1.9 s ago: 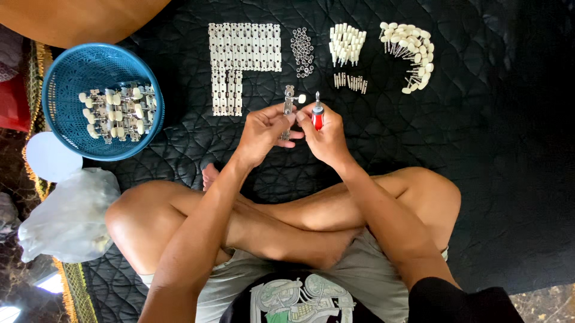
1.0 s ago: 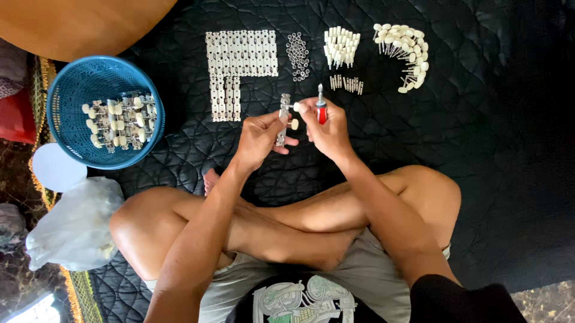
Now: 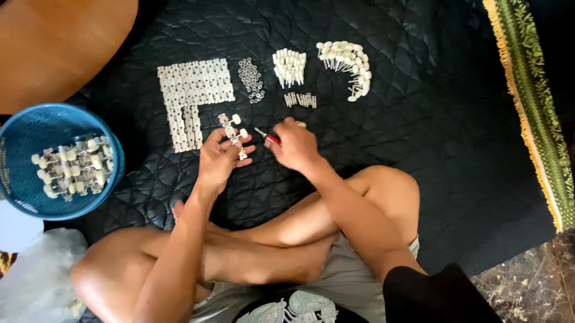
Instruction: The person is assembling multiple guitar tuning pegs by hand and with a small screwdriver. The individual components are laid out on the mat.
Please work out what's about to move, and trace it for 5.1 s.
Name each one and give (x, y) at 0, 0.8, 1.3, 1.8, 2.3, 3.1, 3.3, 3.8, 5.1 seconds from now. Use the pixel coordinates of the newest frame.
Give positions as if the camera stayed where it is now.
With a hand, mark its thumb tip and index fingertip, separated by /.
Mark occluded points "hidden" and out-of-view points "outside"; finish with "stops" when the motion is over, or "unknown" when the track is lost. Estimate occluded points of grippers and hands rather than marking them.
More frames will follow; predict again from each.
metal tuner plate with cream knobs: (233, 136) (236, 138) (234, 135) (240, 137) (241, 137) (244, 138) (239, 137) (241, 137) (245, 138)
small flag-patterned screwdriver: (271, 139) (237, 148) stops
cream-knobbed tuning key: hidden hidden (343, 108) (255, 149) (254, 151) (257, 154) (254, 150) (256, 151) (261, 151)
left hand: (239, 143)/(237, 131) (241, 144)/(240, 133) (238, 141)/(236, 126) (245, 144)/(246, 130) (245, 146)/(247, 132) (249, 150)/(248, 129) (245, 148)/(243, 130) (245, 148)/(243, 130) (248, 146)/(251, 134)
right hand: (272, 145)/(278, 131) (346, 111)/(350, 102) (341, 118)/(346, 114) (260, 150)/(253, 142) (256, 151)/(250, 147) (262, 150)/(257, 147) (256, 154)/(251, 146) (258, 149)/(257, 157) (285, 106)/(283, 97)

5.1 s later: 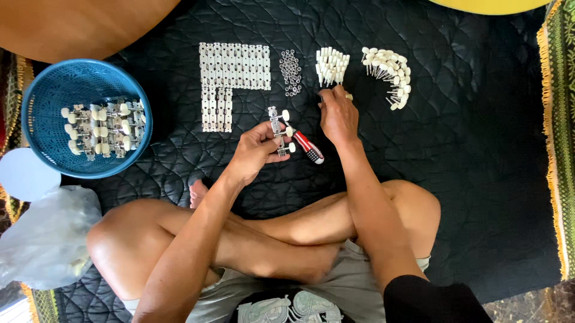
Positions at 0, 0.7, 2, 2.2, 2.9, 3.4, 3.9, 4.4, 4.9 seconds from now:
metal tuner plate with cream knobs: (278, 131) (269, 122) (273, 133) (279, 140) (272, 138) (266, 134) (270, 136) (269, 137) (276, 147)
cream-knobbed tuning key: (290, 147) (288, 127) (288, 118) (283, 129) (269, 126) (263, 117) (265, 120) (265, 121) (264, 131)
left hand: (280, 139)/(284, 128) (274, 129)/(272, 117) (259, 114)/(254, 114) (286, 150)/(280, 132) (278, 142)/(273, 137) (274, 129)/(269, 127) (275, 133)/(274, 133) (273, 132)/(273, 133) (284, 137)/(283, 137)
right hand: (320, 106)/(320, 96) (286, 134)/(282, 126) (296, 120)/(292, 127) (290, 131)/(285, 139) (288, 122)/(279, 114) (284, 141)/(286, 144) (278, 129)/(274, 122) (280, 129)/(276, 127) (277, 132)/(274, 132)

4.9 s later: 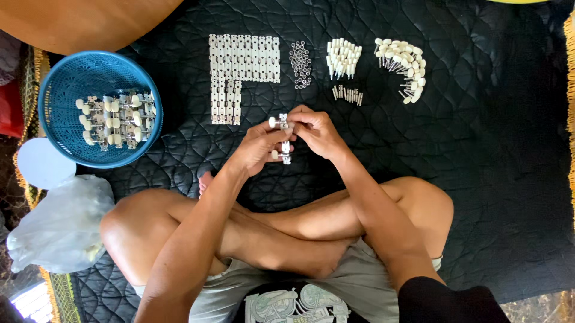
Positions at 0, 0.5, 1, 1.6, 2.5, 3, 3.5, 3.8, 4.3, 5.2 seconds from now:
metal tuner plate with cream knobs: (285, 139) (285, 138) (282, 137) (280, 133) (286, 135) (287, 134) (284, 135) (286, 136) (285, 137) (275, 133)
small flag-patterned screwdriver: (317, 145) (317, 145) (317, 145) (317, 145) (317, 145) (317, 145) (317, 145) (317, 145) (317, 145) (313, 120)
left hand: (293, 129)/(292, 129) (296, 130)/(294, 130) (285, 129)/(287, 126) (277, 127)/(280, 117) (286, 130)/(289, 122) (284, 133)/(285, 123) (281, 135)/(282, 122) (282, 136)/(284, 125) (282, 134)/(288, 130) (277, 125)/(280, 126)
right hand: (287, 124)/(283, 124) (286, 123)/(282, 118) (313, 97)/(312, 91) (302, 84)/(304, 82) (298, 130)/(295, 127) (289, 128)/(287, 126) (285, 129)/(284, 129) (285, 129)/(285, 129) (285, 128)/(286, 126) (313, 133)/(318, 125)

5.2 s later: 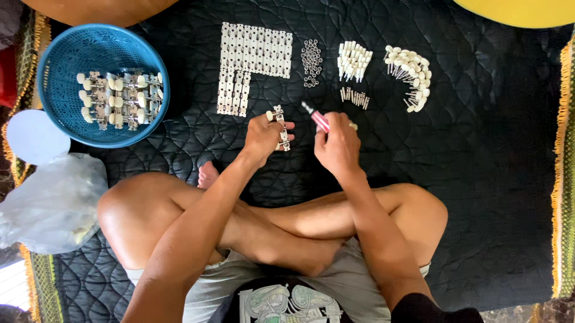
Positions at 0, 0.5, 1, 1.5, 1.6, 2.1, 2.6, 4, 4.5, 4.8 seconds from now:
metal tuner plate with cream knobs: (282, 128) (279, 127) (281, 128) (280, 124) (280, 124) (277, 117) (275, 114) stops
small flag-patterned screwdriver: (319, 119) (313, 127) (309, 126) (311, 127) (311, 127) (311, 128) (306, 128) (308, 125) (302, 124) (301, 125)
left hand: (286, 120)/(287, 122) (283, 120)/(285, 120) (283, 122)/(284, 118) (279, 121)/(278, 113) (279, 121)/(277, 112) (276, 119)/(273, 107) (273, 118)/(267, 103) stops
right hand: (320, 132)/(326, 124) (313, 133)/(312, 122) (309, 134)/(310, 123) (308, 135)/(310, 124) (308, 135)/(311, 124) (307, 136)/(312, 123) (302, 140)/(305, 129) (311, 132)/(318, 118) (307, 132)/(314, 120) (304, 135)/(315, 118)

